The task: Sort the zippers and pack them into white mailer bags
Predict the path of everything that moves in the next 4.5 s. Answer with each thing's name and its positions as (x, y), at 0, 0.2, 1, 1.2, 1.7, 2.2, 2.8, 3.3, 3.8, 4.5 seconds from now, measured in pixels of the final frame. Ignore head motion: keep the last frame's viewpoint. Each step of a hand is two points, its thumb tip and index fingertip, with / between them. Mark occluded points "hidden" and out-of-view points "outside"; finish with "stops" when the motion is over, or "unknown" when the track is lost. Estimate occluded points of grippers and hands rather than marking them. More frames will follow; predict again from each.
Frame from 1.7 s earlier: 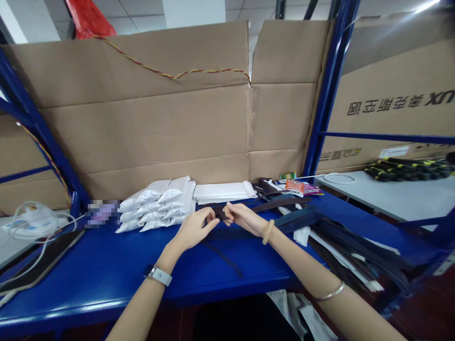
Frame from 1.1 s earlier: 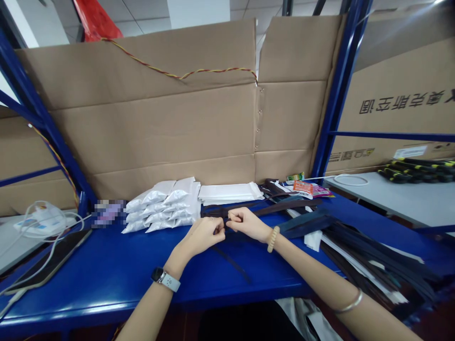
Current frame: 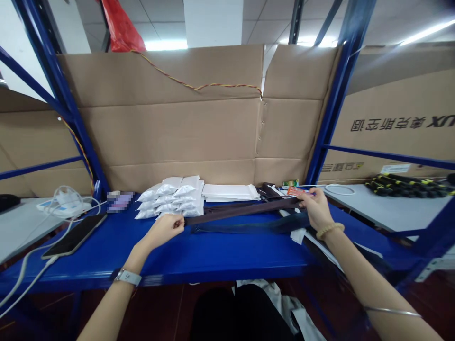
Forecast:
dark brown zipper: (240, 212) (243, 222) (255, 240) stops
dark brown zipper: hidden hidden (256, 212) (255, 212) (258, 213) (258, 216) (256, 215) (256, 216) (257, 216) (219, 205)
left hand: (181, 227)/(181, 230) (185, 227)/(185, 232) (207, 214)/(213, 212) (210, 216)/(213, 212) (213, 211)/(214, 211) (213, 215)/(218, 214) (217, 214)/(219, 212) (218, 213)/(218, 210) (219, 213)/(219, 216) (156, 215)/(156, 213)

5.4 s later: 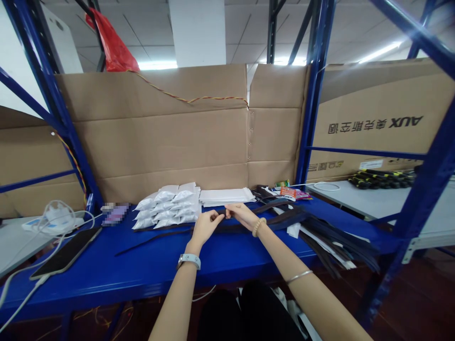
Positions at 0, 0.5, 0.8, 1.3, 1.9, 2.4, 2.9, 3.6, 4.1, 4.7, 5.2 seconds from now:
dark brown zipper: (198, 228) (195, 227) (202, 221) (239, 206) (238, 221) (256, 226) stops
dark brown zipper: hidden hidden hidden hidden hidden (249, 212) (249, 213) (251, 213) (250, 211) (232, 204) (219, 201)
left hand: (223, 216)/(220, 222) (220, 216)/(221, 221) (216, 214)/(217, 218) (183, 216)/(183, 219) (197, 218)/(198, 220) (205, 219)/(209, 217) (209, 211)/(212, 208) (216, 216)/(217, 213) (217, 215)/(218, 216) (183, 204)/(186, 206) (159, 203)/(163, 203)
right hand: (226, 205)/(228, 217) (222, 212)/(231, 213) (232, 204)/(240, 205) (292, 190)/(300, 191) (275, 200)/(276, 201) (224, 216)/(219, 213) (217, 216)/(214, 214) (218, 217)/(217, 219) (221, 215)/(224, 220) (249, 200)/(248, 206) (249, 202)/(249, 207)

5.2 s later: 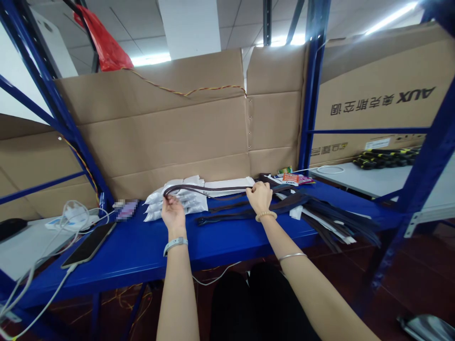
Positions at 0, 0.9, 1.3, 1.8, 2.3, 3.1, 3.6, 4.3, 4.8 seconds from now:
dark brown zipper: (222, 189) (218, 206) (215, 198) (216, 202) (217, 202) (216, 198) (252, 191) (247, 210) (257, 209)
left hand: (165, 196)/(169, 195) (222, 204)/(222, 205) (224, 205)/(221, 206) (223, 203)/(223, 205) (222, 202)/(221, 207) (214, 198)/(213, 203) (201, 196)/(201, 201) (202, 205)/(200, 210) (210, 208)/(211, 209)
right hand: (251, 189)/(251, 194) (226, 199)/(232, 205) (226, 199)/(233, 200) (226, 200)/(228, 200) (224, 202)/(225, 200) (259, 197)/(257, 193) unknown

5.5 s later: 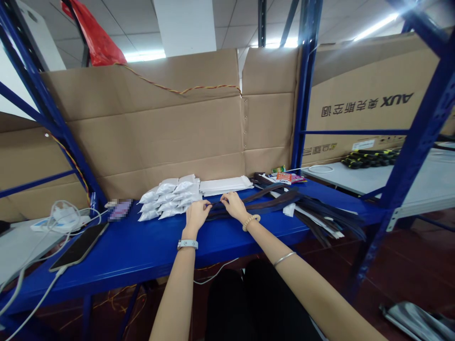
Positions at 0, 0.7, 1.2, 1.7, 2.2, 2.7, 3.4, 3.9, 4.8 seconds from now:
dark brown zipper: (249, 199) (248, 200) (247, 200) (237, 194) (206, 200) (203, 204) (196, 210) (196, 210) (196, 204)
left hand: (211, 206)/(211, 206) (212, 201)/(212, 207) (211, 201)/(212, 205) (199, 194)/(201, 197) (150, 214)/(158, 205) (149, 209)/(155, 203) (217, 202)/(216, 209) (220, 205)/(216, 210) (218, 200)/(218, 206)
right hand: (224, 200)/(221, 201) (215, 207)/(215, 209) (217, 205)/(217, 208) (229, 194)/(230, 201) (240, 190)/(240, 195) (240, 191)/(239, 193) (219, 198)/(222, 207) (218, 200)/(223, 204) (220, 197)/(219, 194)

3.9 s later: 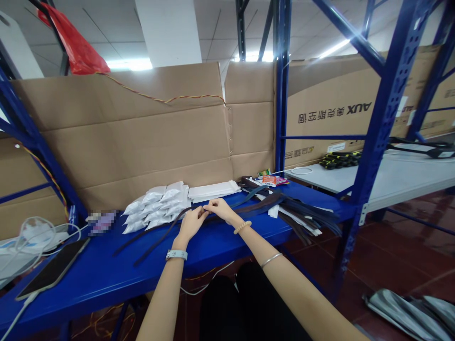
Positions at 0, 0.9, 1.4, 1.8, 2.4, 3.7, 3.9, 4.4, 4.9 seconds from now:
dark brown zipper: (183, 219) (181, 214) (181, 215) (181, 215) (178, 218) (186, 219) (186, 215) (187, 250) (221, 192)
left hand: (208, 212)/(204, 218) (205, 208)/(206, 214) (203, 207)/(203, 215) (198, 208)/(200, 215) (204, 206)/(204, 214) (206, 212)/(205, 220) (200, 210)/(200, 216) (187, 207)/(189, 212) (178, 219)/(174, 228)
right hand: (205, 207)/(211, 211) (207, 204)/(206, 201) (206, 204)/(200, 201) (207, 208)/(196, 204) (207, 206)/(206, 207) (224, 194)/(224, 194) (216, 202)/(213, 204) (217, 296)/(223, 307) (277, 178)/(274, 186)

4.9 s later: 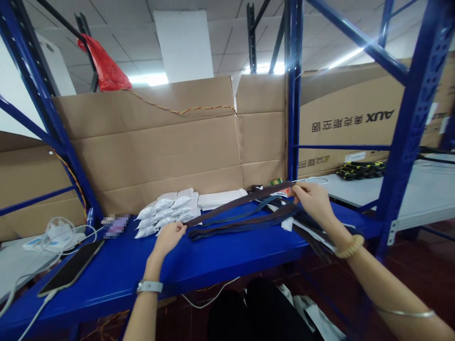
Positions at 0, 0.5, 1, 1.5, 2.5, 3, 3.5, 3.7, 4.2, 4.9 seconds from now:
dark brown zipper: (238, 203) (239, 222) (242, 228) stops
teal blue zipper: (255, 210) (255, 210) (255, 210) (249, 213) (241, 218) (204, 215) (200, 220) (184, 230) (186, 236) (189, 233)
left hand: (189, 225)/(185, 234) (194, 228)/(189, 235) (206, 222)/(206, 222) (207, 222)/(206, 222) (199, 212)/(201, 213) (164, 213)/(165, 211) unknown
right hand: (293, 189)/(290, 196) (293, 205)/(292, 202) (222, 220)/(219, 216) (219, 218)/(217, 217) (219, 213)/(222, 218) (250, 204)/(251, 209) (238, 206)/(242, 214) (217, 206)/(225, 217) (214, 216)/(222, 219) (219, 213)/(229, 213)

